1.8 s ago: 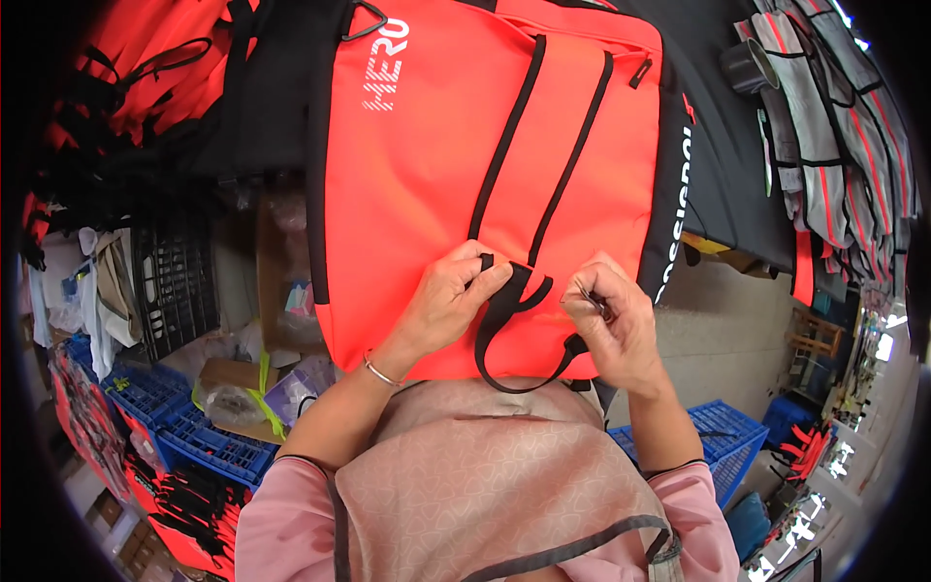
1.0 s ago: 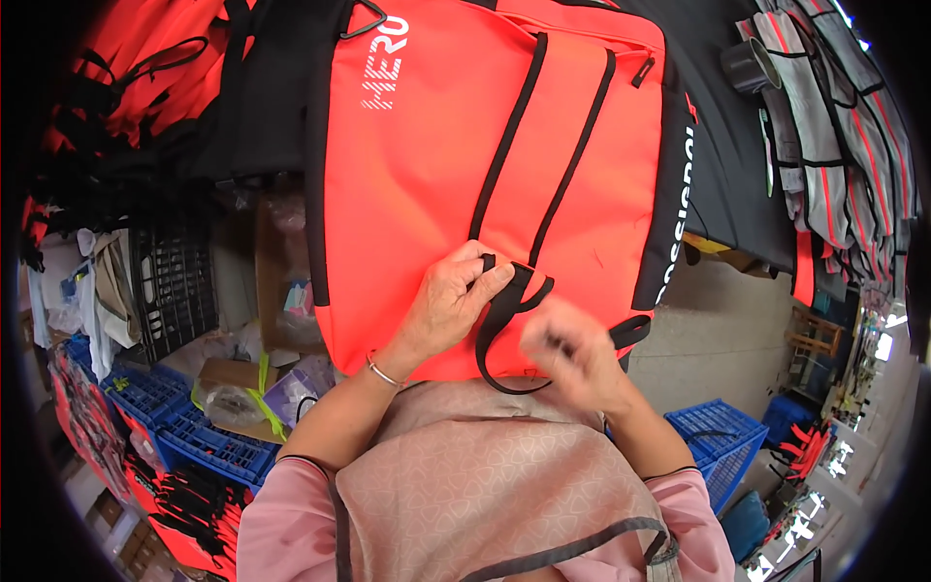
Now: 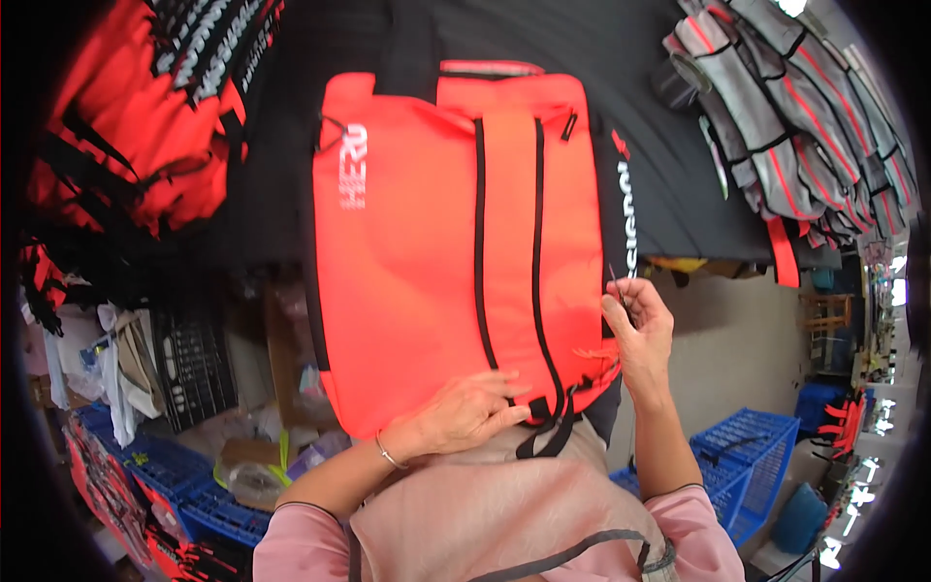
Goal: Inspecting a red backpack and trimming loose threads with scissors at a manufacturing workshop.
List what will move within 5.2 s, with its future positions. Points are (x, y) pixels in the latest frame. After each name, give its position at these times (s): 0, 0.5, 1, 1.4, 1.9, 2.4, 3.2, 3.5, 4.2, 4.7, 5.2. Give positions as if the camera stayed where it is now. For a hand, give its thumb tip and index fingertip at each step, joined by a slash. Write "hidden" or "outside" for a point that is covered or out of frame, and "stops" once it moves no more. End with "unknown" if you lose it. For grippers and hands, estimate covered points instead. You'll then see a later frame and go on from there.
red backpack with black straps: (468, 255) (468, 241) (469, 238) (467, 234) (471, 234) (472, 225) (453, 242) (442, 261) (450, 259) (446, 242) (456, 243)
small black thread snips: (621, 294) (608, 192) (494, 118) (510, 97) (466, 45) (468, 55) (546, 149) (537, 189) (521, 258) (519, 312) (487, 328)
left hand: (521, 410)/(509, 404) (544, 236)/(518, 168) (408, 147)/(410, 107) (405, 167)/(396, 159) (407, 165)/(391, 176) (376, 137)/(368, 149) outside (522, 265)/(531, 225) (492, 343)/(479, 338) (454, 335)/(448, 313) (456, 344)/(450, 320)
right hand: (600, 300)/(611, 288) (582, 179)/(591, 174) (488, 117)/(497, 110) (496, 94)/(499, 109) (449, 56)/(452, 66) (441, 66)/(453, 72) (522, 133)/(532, 106) (593, 203)/(592, 199) (501, 270)/(497, 276) (511, 314)/(513, 297) (486, 337)/(494, 322)

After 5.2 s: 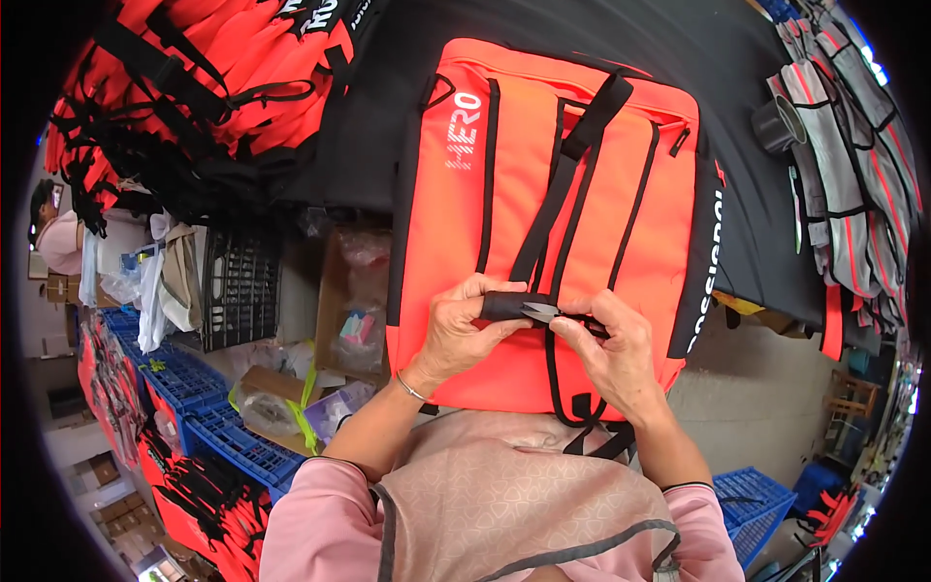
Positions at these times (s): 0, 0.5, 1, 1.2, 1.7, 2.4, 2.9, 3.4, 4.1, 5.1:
red backpack with black straps: (550, 226) (546, 219) (546, 227) (542, 230) (545, 235) (545, 233) (546, 239) (547, 245) stops
small black thread snips: (561, 316) (563, 318) (569, 333) (611, 318) (510, 362) (649, 481) (600, 317) (575, 306) (568, 316) (561, 322)
left hand: (525, 324)/(527, 300) (525, 326)/(530, 305) (517, 342)/(526, 324) (456, 364)/(501, 343) (484, 367)/(509, 363) (521, 347)/(526, 362) (509, 343)/(533, 335) (541, 401)/(546, 359) (531, 392)/(539, 366) (516, 379)/(522, 363)
right hand: (559, 325)/(569, 312) (555, 326)/(569, 314) (562, 337)/(571, 329) (602, 323)/(603, 315) (527, 365)/(526, 346) (637, 482)/(648, 455) (573, 326)/(581, 327) (546, 314)/(565, 312) (536, 323)/(555, 323) (536, 326)/(551, 326)

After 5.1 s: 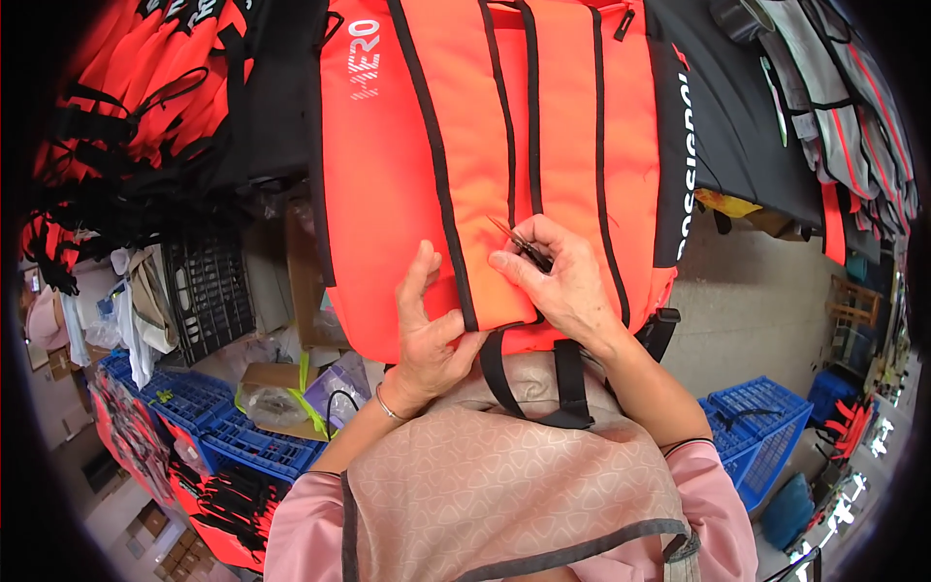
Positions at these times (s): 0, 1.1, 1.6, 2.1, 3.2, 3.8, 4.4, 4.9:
small black thread snips: (524, 246) (581, 245) (525, 170) (575, 354) (563, 270) (554, 273) (538, 306) (529, 324)
left hand: (487, 320)/(488, 301) (490, 269)/(475, 284) (490, 268)/(464, 295) (495, 297)/(479, 297) (452, 321)/(411, 274) (447, 315)/(417, 280) (478, 338)/(481, 315) (484, 339)/(488, 319)
right hand: (495, 256)/(513, 253) (543, 252)/(548, 245) (507, 192)/(524, 208) (565, 385)/(541, 357) (555, 279)/(571, 256) (549, 286)/(563, 261) (529, 323)/(550, 288) (528, 339)/(542, 310)

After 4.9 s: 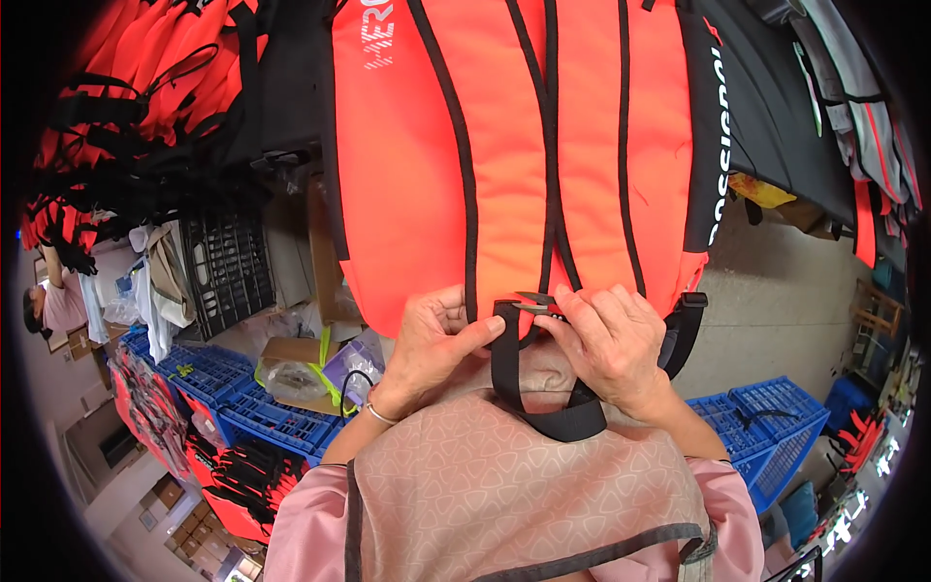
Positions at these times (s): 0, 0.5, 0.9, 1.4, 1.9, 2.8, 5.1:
small black thread snips: (550, 306) (550, 304) (561, 294) (562, 285) (571, 301) (569, 297) (569, 290)
left hand: (502, 319)/(508, 298) (502, 320)/(508, 294) (500, 314)/(516, 288) (505, 314)/(520, 284) (511, 314)/(516, 292) (511, 314)/(516, 282) (512, 309)/(520, 277)
right hand: (548, 321)/(565, 291) (547, 318)/(565, 289) (544, 306)/(556, 294) (563, 298)/(565, 288) (562, 317)/(585, 291) (560, 314)/(582, 286) (565, 306)/(585, 281)

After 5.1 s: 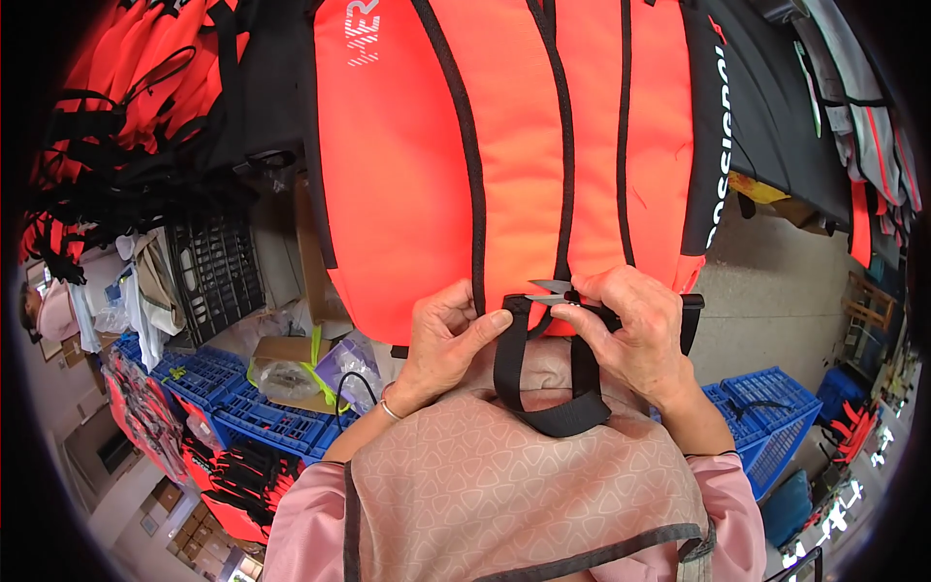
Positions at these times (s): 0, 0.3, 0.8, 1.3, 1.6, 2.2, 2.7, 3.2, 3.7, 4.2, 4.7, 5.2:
red backpack with black straps: (512, 131) (510, 131) (511, 129) (509, 127) (509, 128) (520, 127) (533, 131) (534, 133) (529, 130) stops
small black thread snips: (564, 295) (562, 290) (593, 254) (562, 287) (560, 286) (577, 212) (620, 292) (606, 256) (636, 272) (634, 250) (640, 275) (627, 263)
left hand: (506, 314)/(513, 280) (509, 315)/(517, 281) (507, 304)/(521, 275) (508, 303)/(521, 277) (510, 303)/(523, 278) (525, 314)/(532, 288) (524, 274)/(533, 273) (533, 272)/(544, 269) (537, 272)/(550, 269) (545, 274)/(567, 257) (541, 261)/(559, 250) (541, 265)/(561, 252)
right hand: (560, 312)/(581, 287) (556, 307)/(577, 284) (589, 277)/(596, 255) (561, 303)/(583, 281) (559, 297)/(585, 281) (538, 215)/(549, 183) (588, 291)/(596, 263) (588, 263)/(599, 248) (603, 268)/(613, 255) (607, 259)/(613, 250) (627, 283)/(643, 258) (622, 270)/(639, 260)

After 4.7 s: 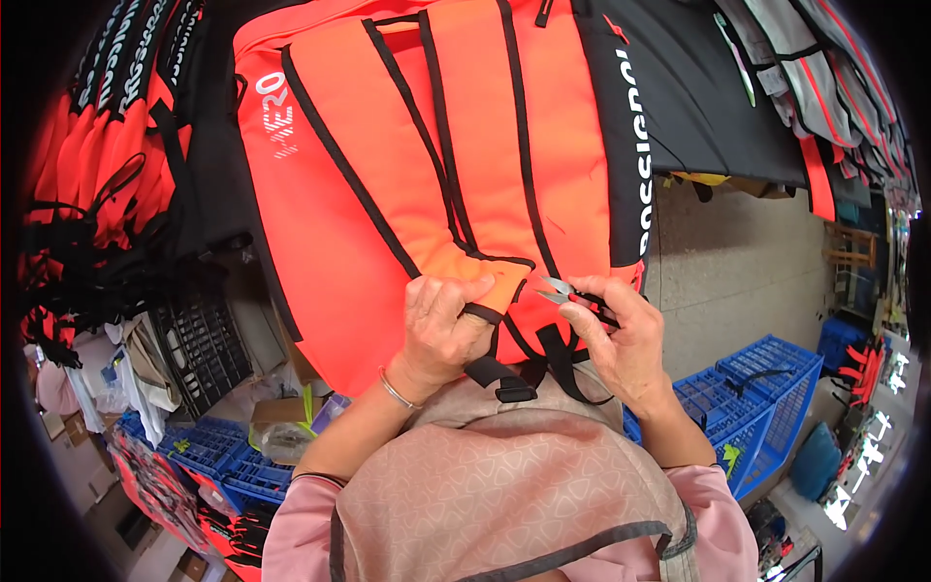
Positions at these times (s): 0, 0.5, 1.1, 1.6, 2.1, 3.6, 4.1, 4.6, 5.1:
red backpack with black straps: (445, 182) (445, 182) (444, 181) (443, 182) (439, 174) (420, 192) (409, 182) (443, 165) (439, 157)
small black thread snips: (576, 298) (560, 290) (575, 279) (559, 287) (561, 256) (594, 287) (419, 253) (450, 297) (449, 282)
left hand: (483, 302)/(495, 290) (482, 306)/(496, 292) (478, 300)/(485, 290) (478, 301)/(486, 290) (476, 288)/(473, 267) (473, 352)/(447, 356) (375, 334)/(345, 299) (322, 301)/(310, 287) (389, 101)/(371, 48)
right hand: (564, 309)/(576, 281) (556, 298)/(571, 285) (568, 283)/(573, 272) (548, 294)/(561, 280) (542, 268)/(559, 247) (578, 302)/(568, 291) (408, 262)/(400, 254) (432, 312)/(444, 297) (424, 303)/(434, 302)

